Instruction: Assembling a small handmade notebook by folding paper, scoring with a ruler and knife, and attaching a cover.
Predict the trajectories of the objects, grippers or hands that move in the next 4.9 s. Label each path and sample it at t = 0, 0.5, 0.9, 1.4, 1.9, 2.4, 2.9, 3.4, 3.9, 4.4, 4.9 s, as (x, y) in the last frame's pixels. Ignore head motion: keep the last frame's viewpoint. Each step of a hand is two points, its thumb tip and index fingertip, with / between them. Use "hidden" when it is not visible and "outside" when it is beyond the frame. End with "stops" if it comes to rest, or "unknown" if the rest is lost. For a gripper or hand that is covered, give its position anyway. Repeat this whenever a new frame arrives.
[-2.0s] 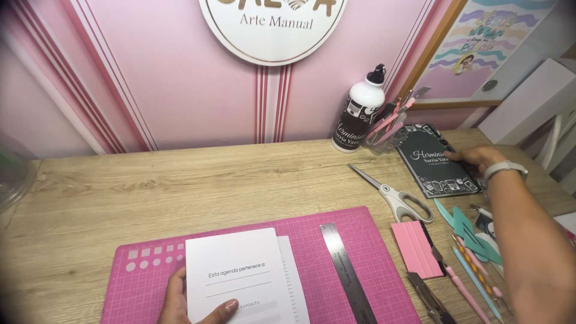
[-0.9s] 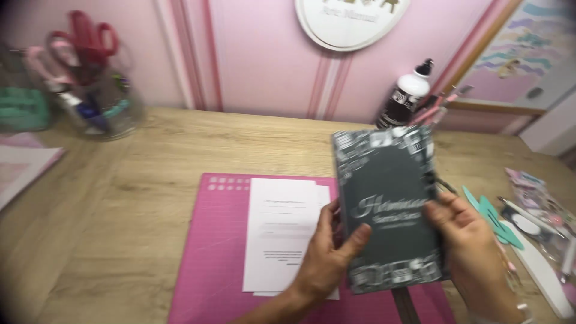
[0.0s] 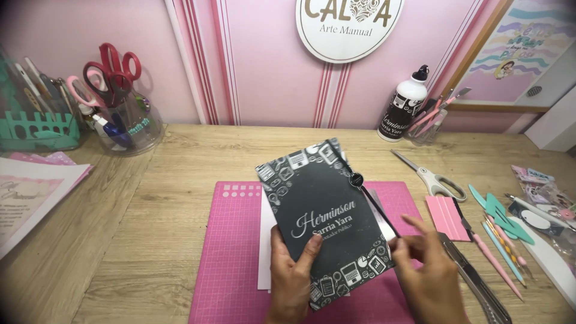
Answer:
dark front cover with name lettering: (326, 222) (359, 251) (368, 199) (381, 177) (470, 184) (452, 200) stops
dark back cover with elastic band: hidden hidden hidden hidden (404, 219) (410, 223) (386, 205) (363, 188) stops
stack of lined pages: hidden hidden hidden hidden (378, 200) (378, 198) (374, 203) (374, 204) (377, 194) (342, 182) (263, 179)
left hand: (316, 235)/(293, 213) (338, 257)/(328, 231) (357, 211)/(344, 201) (370, 201)/(338, 183) (353, 195)/(335, 179) (359, 197)/(335, 173) (360, 193)/(338, 175) (354, 190)/(336, 175) (360, 178)/(348, 156) (326, 173)/(313, 154) (260, 180)/(232, 165)
right hand: (396, 247)/(401, 220) (409, 194)/(392, 187) (407, 197)/(398, 188) (403, 191)/(399, 179) (497, 189)/(501, 174) (417, 184)/(421, 174) (392, 180)/(394, 168) (392, 175)/(392, 163) (417, 152)/(399, 147) (352, 188)/(350, 176) (261, 185)/(268, 170)

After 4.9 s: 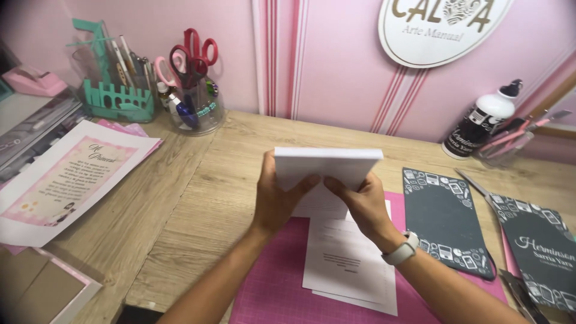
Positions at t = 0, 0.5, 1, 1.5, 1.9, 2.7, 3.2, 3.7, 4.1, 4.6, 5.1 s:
stack of lined pages: (326, 178) (341, 167) (516, 274) (508, 285) (509, 288) (450, 242) (388, 233) (378, 225) (381, 231) (379, 232) (378, 239)
white printed title sheets: (348, 252) (348, 252) (349, 246) (349, 257) (347, 282) (397, 246) (375, 257) (370, 252) (369, 254) (367, 257) (368, 260)
left hand: (325, 179)/(298, 160) (344, 158)/(318, 143) (355, 213)/(351, 178) (361, 228)/(356, 194) (349, 249)/(347, 223) (357, 201)/(351, 196) (316, 235)/(318, 217) (330, 239)/(312, 200) (335, 239)/(325, 196) (335, 222)/(326, 207) (339, 239)/(328, 209)
right hand: (322, 184)/(331, 170) (334, 172)/(346, 165) (527, 276)/(513, 265) (529, 287)/(519, 277) (528, 286)/(515, 273) (389, 230)/(381, 219) (461, 320)/(417, 233) (409, 270)/(417, 260) (403, 273)/(428, 240) (408, 268)/(435, 239) (419, 273)/(438, 248)

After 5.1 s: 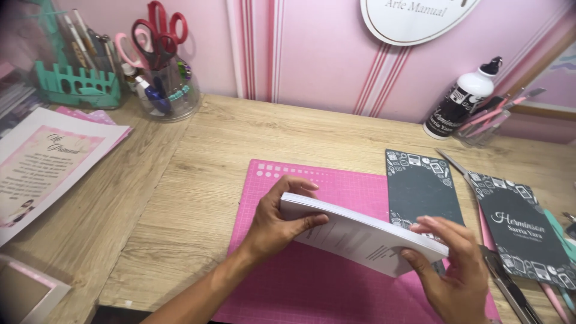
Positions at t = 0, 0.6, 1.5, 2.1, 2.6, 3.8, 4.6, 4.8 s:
dark back cover with elastic band: (423, 195) (423, 195) (423, 195) (423, 195) (423, 195) (444, 230) (390, 259) (373, 259)
stack of lined pages: (364, 220) (367, 216) (384, 184) (395, 221) (440, 223) (433, 190) (376, 205) (361, 205)
white printed title sheets: (356, 241) (357, 237) (368, 224) (393, 221) (439, 222) (433, 189) (376, 203) (362, 204)
left hand: (325, 221)/(313, 191) (325, 227)/(316, 208) (339, 205)/(334, 182) (372, 220)/(357, 196) (420, 206)/(419, 188) (418, 170)/(396, 159) (359, 179)/(336, 154) (342, 182)/(317, 156)
right hand: (405, 251)/(425, 225) (386, 245)/(395, 232) (395, 248)/(397, 231) (409, 250)/(418, 241) (466, 226)/(456, 213) (451, 190)/(450, 179) (521, 220)/(561, 209) (517, 225)/(558, 211)

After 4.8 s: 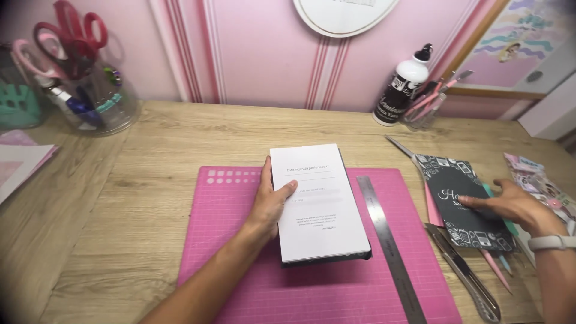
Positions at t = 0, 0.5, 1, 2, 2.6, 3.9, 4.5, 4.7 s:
dark front cover with name lettering: (463, 201) (482, 179) (324, 199) (314, 207) (325, 221) (311, 198) (311, 194) (311, 191)
stack of lined pages: (318, 202) (311, 206) (280, 226) hidden hidden hidden hidden hidden
left hand: (296, 182)/(269, 158) (289, 187)/(265, 160) (254, 164)/(269, 163) (283, 175)/(277, 152) (300, 182)/(289, 148) (284, 172)/(255, 144) (280, 169)/(254, 148) (279, 168)/(253, 146)
right hand: (460, 201)/(493, 183) (503, 165)/(504, 163) (342, 186)/(348, 165) (369, 179)/(356, 183) (382, 149)/(384, 154) (343, 216)/(359, 176) (356, 251)/(378, 220) (360, 252)/(366, 222)

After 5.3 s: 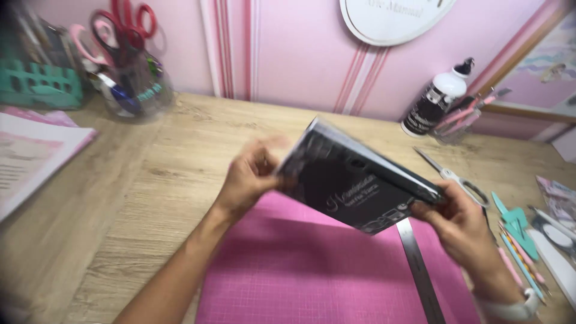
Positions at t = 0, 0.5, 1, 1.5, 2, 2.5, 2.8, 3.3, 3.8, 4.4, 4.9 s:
dark front cover with name lettering: (353, 184) (343, 199) (342, 199) (343, 148) (359, 133) stops
dark back cover with elastic band: (378, 155) (348, 167) (348, 167) hidden hidden hidden hidden hidden hidden hidden hidden
stack of lined pages: (373, 157) (348, 172) (348, 175) hidden hidden hidden hidden hidden hidden hidden hidden
white and silver pen: (561, 226) (561, 226) (561, 226) (561, 226) (561, 226) (561, 226) (561, 226) (558, 220) (450, 220) (319, 220) (320, 224)
dark rectangular name label: (559, 235) (559, 235) (559, 235) (559, 235) (559, 235) (559, 235) (559, 235) (559, 235) (559, 235) (550, 227) (528, 196)
left hand: (296, 182)/(282, 161) (307, 189)/(296, 170) (309, 192)/(288, 170) (320, 143)/(304, 137) (326, 155)/(326, 131) (329, 151)/(330, 140) (324, 154)/(326, 141) unknown
right hand: (413, 210)/(417, 194) (388, 193)/(388, 181) (376, 201)/(381, 188) (366, 159)/(377, 154) (377, 147)/(398, 130) (391, 150)/(388, 133) (389, 155)/(390, 133) outside/(573, 209) (481, 229)/(479, 201) (544, 222)/(535, 206) (545, 187)/(545, 182)

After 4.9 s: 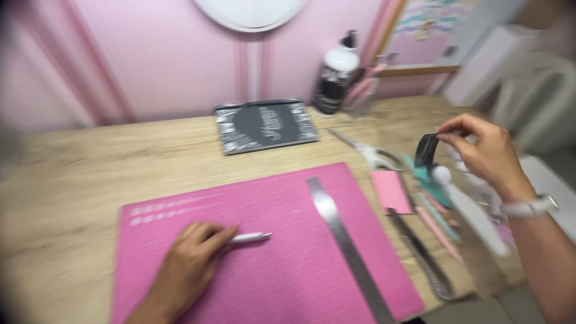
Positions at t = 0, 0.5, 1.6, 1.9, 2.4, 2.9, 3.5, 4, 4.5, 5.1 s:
white and silver pen: (243, 238) (232, 229) (226, 232) (226, 232) (225, 231) (229, 228) (248, 223) stops
dark rectangular name label: (426, 151) (259, 261) (259, 261) (259, 261) (259, 261) (259, 261) (246, 273) stops
pair of dark paper circles: (441, 175) (441, 175) (439, 168) (437, 161) (243, 205) stops
translucent round acrylic disc: hidden hidden hidden hidden hidden hidden (485, 172) (467, 164) (274, 258) (274, 258)
left hand: (224, 247)/(239, 225) (220, 241)/(225, 224) (225, 251)/(222, 217) (226, 239)/(226, 217) (221, 236)/(224, 214) (218, 232)/(222, 210) (246, 273)/(243, 220) (250, 283)/(250, 230) (248, 279)/(249, 227) (251, 277)/(252, 227)
right hand: (437, 139)/(436, 135) (292, 223)/(287, 207) (434, 169)/(437, 167) (427, 159)/(430, 150) (266, 196)/(254, 176) (316, 275)/(295, 214) (476, 175)/(484, 168) (473, 166)/(469, 159) (338, 207)/(324, 196) (485, 161)/(483, 163)

